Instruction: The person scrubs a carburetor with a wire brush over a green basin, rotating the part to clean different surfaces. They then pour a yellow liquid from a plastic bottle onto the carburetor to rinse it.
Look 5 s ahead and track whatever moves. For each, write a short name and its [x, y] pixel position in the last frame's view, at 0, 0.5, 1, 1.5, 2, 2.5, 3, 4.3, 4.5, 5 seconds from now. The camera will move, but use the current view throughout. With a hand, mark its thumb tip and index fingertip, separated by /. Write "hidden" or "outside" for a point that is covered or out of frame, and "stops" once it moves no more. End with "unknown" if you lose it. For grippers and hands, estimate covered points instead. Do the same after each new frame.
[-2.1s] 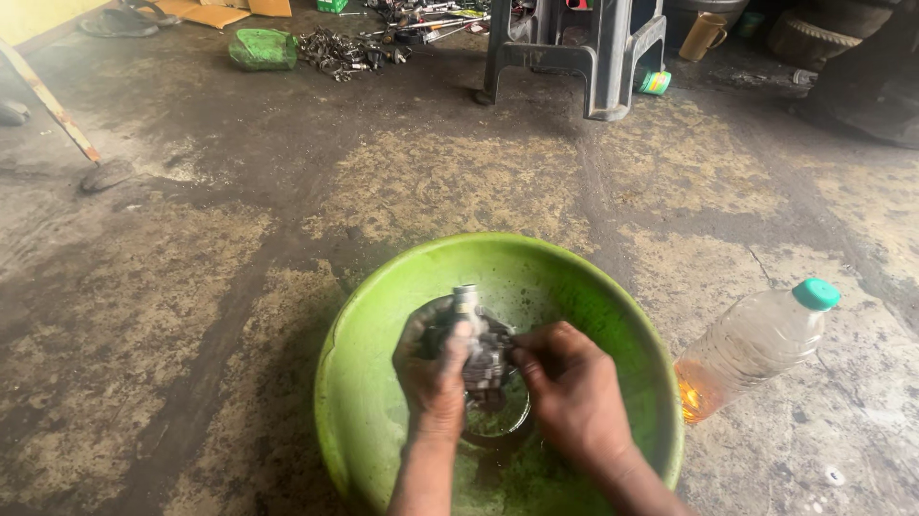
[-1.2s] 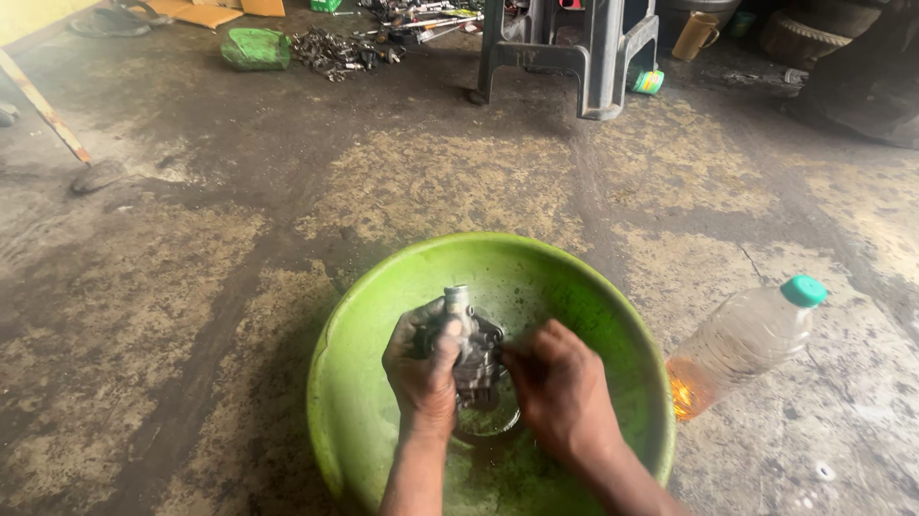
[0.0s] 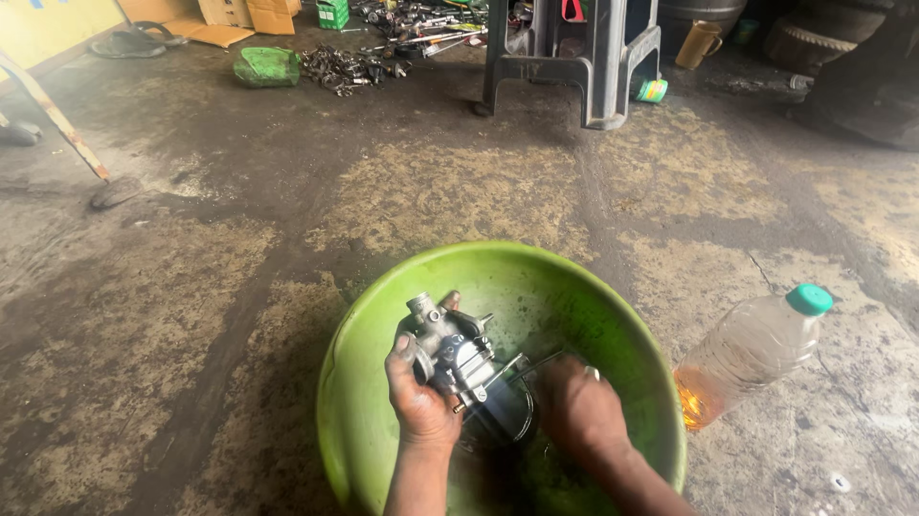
metal carburetor: [451, 351] [475, 362] [477, 361] [481, 372] [478, 354] [482, 372] [486, 362] [473, 354] [469, 348] [473, 343]
small wire brush: hidden [515, 358] [538, 354] [518, 359] [519, 368] [520, 378] [538, 358] [525, 345] [507, 347] [508, 371]
left hand: [403, 337]/[438, 307] [477, 324]/[471, 318] [467, 320]/[470, 327] [472, 324]/[466, 328] [478, 328]/[473, 331] [475, 319]/[473, 330] [478, 323]/[477, 331] [446, 320]/[453, 318] [441, 317]/[447, 312] [467, 322]/[462, 314]
right hand: [543, 388]/[554, 374] [545, 366]/[526, 353] [555, 356]/[539, 347] [533, 375]/[518, 359] [547, 411]/[515, 387] [558, 381]/[531, 367] [565, 365]/[544, 348] [543, 366]/[530, 346] [519, 369]/[510, 348] [517, 367]/[521, 373]

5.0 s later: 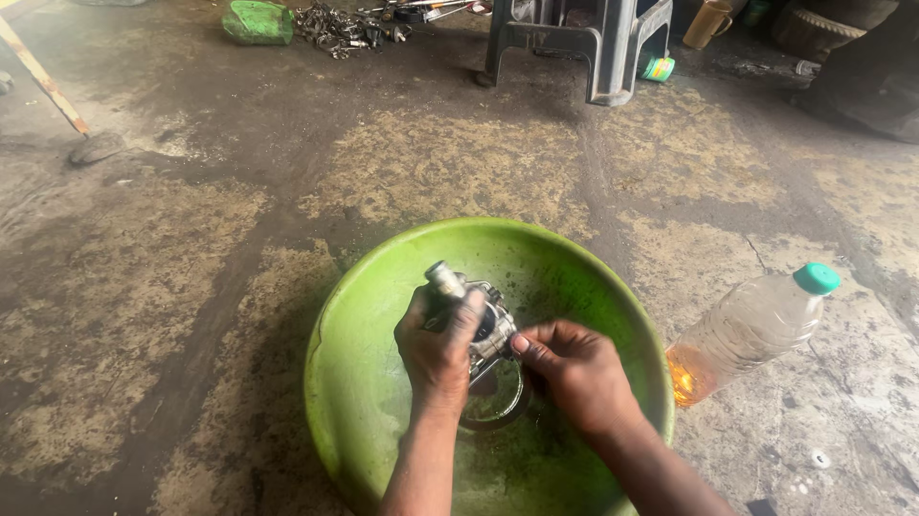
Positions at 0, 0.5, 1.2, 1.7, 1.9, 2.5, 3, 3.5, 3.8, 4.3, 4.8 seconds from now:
metal carburetor: [477, 315] [462, 325] [455, 319] [466, 313] [478, 320] [463, 323] [433, 311] [476, 321] [469, 316] [468, 309] [472, 316]
small wire brush: [510, 345] [531, 336] [531, 340] [527, 320] [520, 324] hidden hidden [494, 334] [506, 326] [515, 327] [507, 327]
left hand: [472, 294]/[465, 286] [423, 291]/[433, 291] [413, 294]/[414, 290] [458, 307]/[424, 293] [482, 306]/[452, 301] [470, 315]/[426, 301] [414, 300]/[417, 303] [454, 306]/[442, 312] [468, 305]/[432, 301] [476, 306]/[417, 308] [475, 318]/[449, 308]
right hand: [519, 341]/[523, 347] [541, 339]/[534, 328] [543, 350]/[541, 340] [540, 328]/[543, 316] [526, 341]/[528, 328] [541, 337]/[541, 329] [531, 389]/[530, 374] [518, 351]/[508, 330] [528, 346]/[522, 326] [525, 334]/[525, 334] [510, 335]/[513, 325]

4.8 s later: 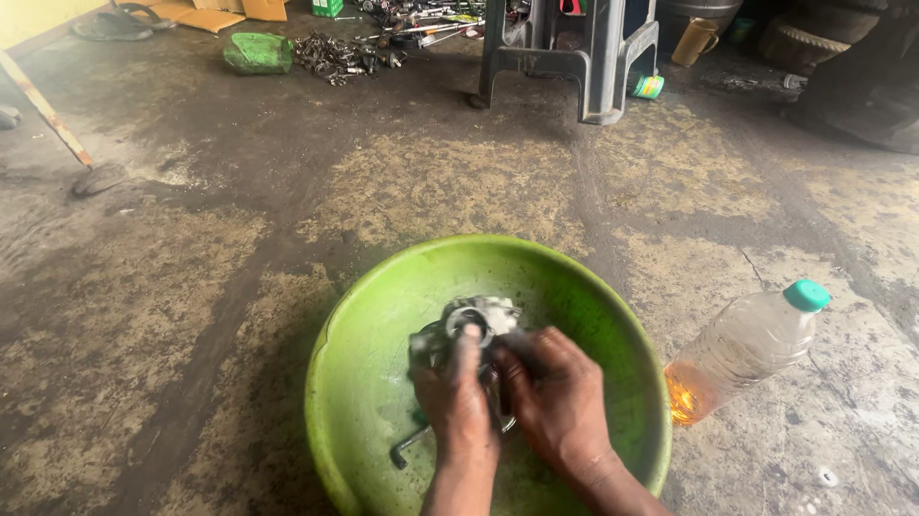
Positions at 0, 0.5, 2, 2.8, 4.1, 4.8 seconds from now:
metal carburetor: [468, 333] [484, 331] [471, 349] [465, 344] [477, 349] [494, 371]
small wire brush: [503, 343] [518, 336] [508, 339] hidden [544, 349] [533, 383]
left hand: [471, 334]/[445, 324] [480, 326]/[463, 320] [422, 351]/[453, 326] [411, 340]/[427, 327] [426, 314]/[446, 313] [472, 312]/[489, 329]
right hand: [506, 351]/[508, 341] [520, 341]/[525, 333] [516, 353]/[517, 340] [546, 343]/[542, 325] [569, 346]/[560, 343] [540, 391]/[529, 387]

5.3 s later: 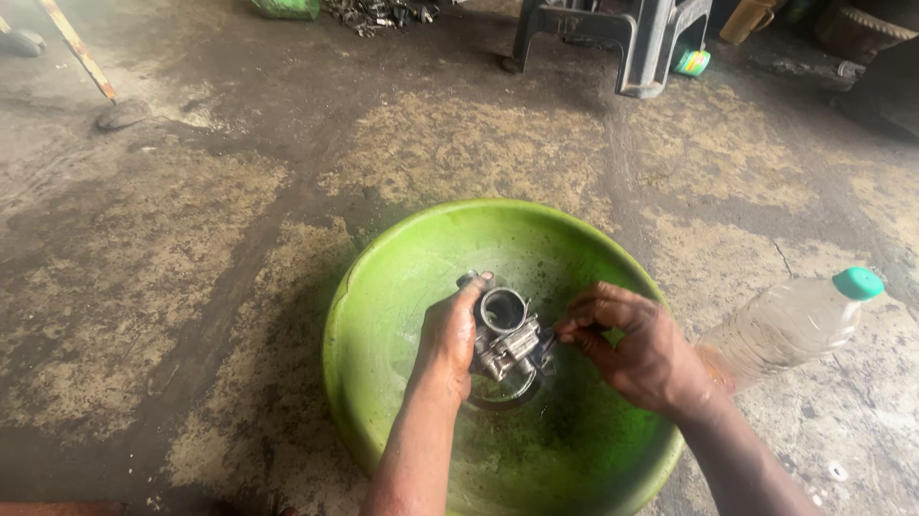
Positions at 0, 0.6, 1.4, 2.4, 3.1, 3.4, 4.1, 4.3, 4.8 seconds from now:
metal carburetor: [505, 334] [499, 328] [500, 328] [490, 319] [477, 309] [482, 312] [478, 304] [490, 306] [456, 298]
small wire brush: [554, 338] [552, 332] [536, 338] [554, 325] [534, 320] [532, 320] [540, 304] [533, 268] hidden
left hand: [477, 278]/[499, 302] [471, 277]/[492, 286] [477, 275]/[494, 292] [453, 267]/[478, 275] [431, 266]/[450, 271] [431, 270]/[455, 275] [436, 275]/[494, 269] [440, 270]/[493, 271] [422, 292]/[464, 284]
right hand: [565, 337]/[560, 333] [571, 331]/[565, 327] [569, 359]/[528, 352] [582, 329]/[565, 314] [564, 346]/[529, 310] [534, 335]/[546, 333] [547, 310]/[546, 290] [555, 294]/[553, 260] [518, 385]/[509, 366]

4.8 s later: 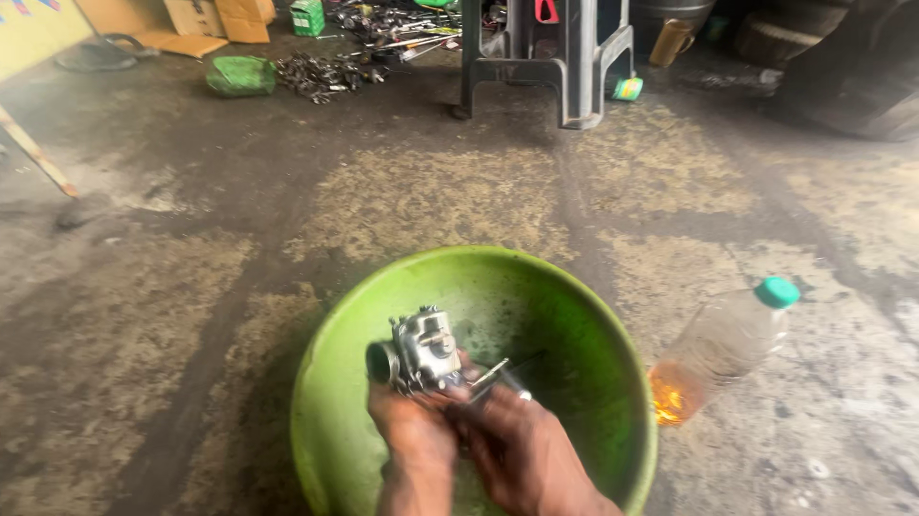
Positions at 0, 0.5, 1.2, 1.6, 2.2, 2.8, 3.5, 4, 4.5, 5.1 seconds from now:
metal carburetor: [418, 353] [490, 397] [534, 427] [513, 415] [545, 414] [530, 420] [531, 417] [537, 425] [527, 421] [528, 426]
clear plastic bottle with teal cap: [718, 347] [760, 401] [759, 319] [709, 289] [740, 259] [761, 264] [760, 261] [759, 272] [749, 267] [735, 276]
left hand: [384, 352]/[424, 338] [474, 352]/[482, 370] [521, 396]/[464, 376] [533, 435]/[511, 395] [539, 407]/[536, 400] [553, 423]/[531, 390] [550, 432]/[511, 382] [528, 435]/[539, 396] [541, 435]/[535, 399] [536, 423]/[524, 398]
right hand: [484, 435]/[473, 417] [712, 429]/[698, 397] [717, 316]/[777, 300] [650, 297]/[712, 251] [667, 294]/[757, 228] [714, 285]/[783, 212] [734, 281]/[789, 216] [742, 280]/[784, 218] [732, 273]/[788, 222] [716, 283]/[767, 217]

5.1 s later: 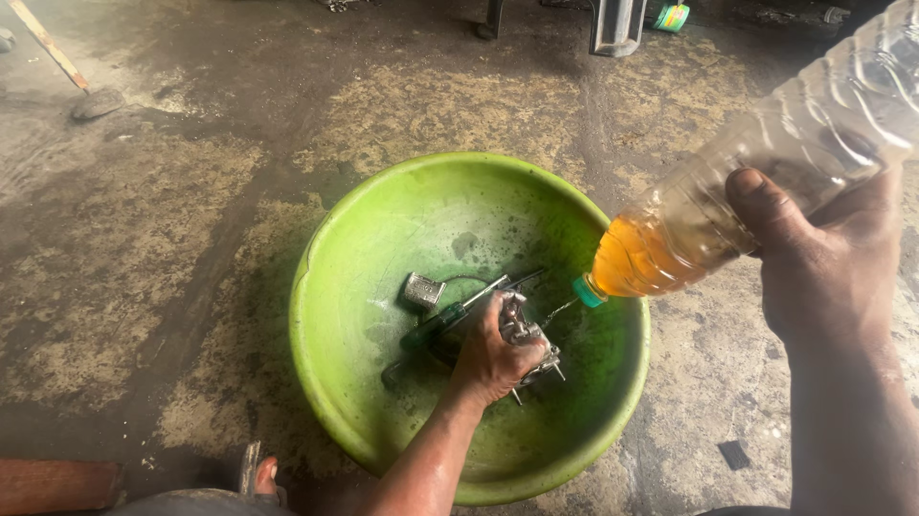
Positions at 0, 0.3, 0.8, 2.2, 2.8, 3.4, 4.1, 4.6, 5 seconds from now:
metal carburetor: [527, 341] [530, 346] [535, 341] [543, 333] [532, 329] [534, 324] stops
clear plastic bottle with teal cap: [768, 166] [763, 166] [771, 162] [783, 164] [794, 160] [787, 162] [776, 163] [766, 162] [763, 162]
left hand: [536, 339]/[527, 316] [533, 339]/[529, 324] [562, 360]/[526, 311] [574, 337]/[527, 293] [535, 334]/[525, 294] [519, 310]/[513, 293] [536, 340]/[506, 285] [509, 336]/[505, 311] [510, 336]/[515, 324]
right hand: [745, 181]/[815, 118] [737, 187]/[816, 115] [740, 176]/[829, 118] [776, 170]/[813, 127] [791, 164]/[829, 124] [787, 160]/[827, 125] [770, 169]/[832, 119] [758, 173]/[826, 119] [753, 174]/[831, 116]

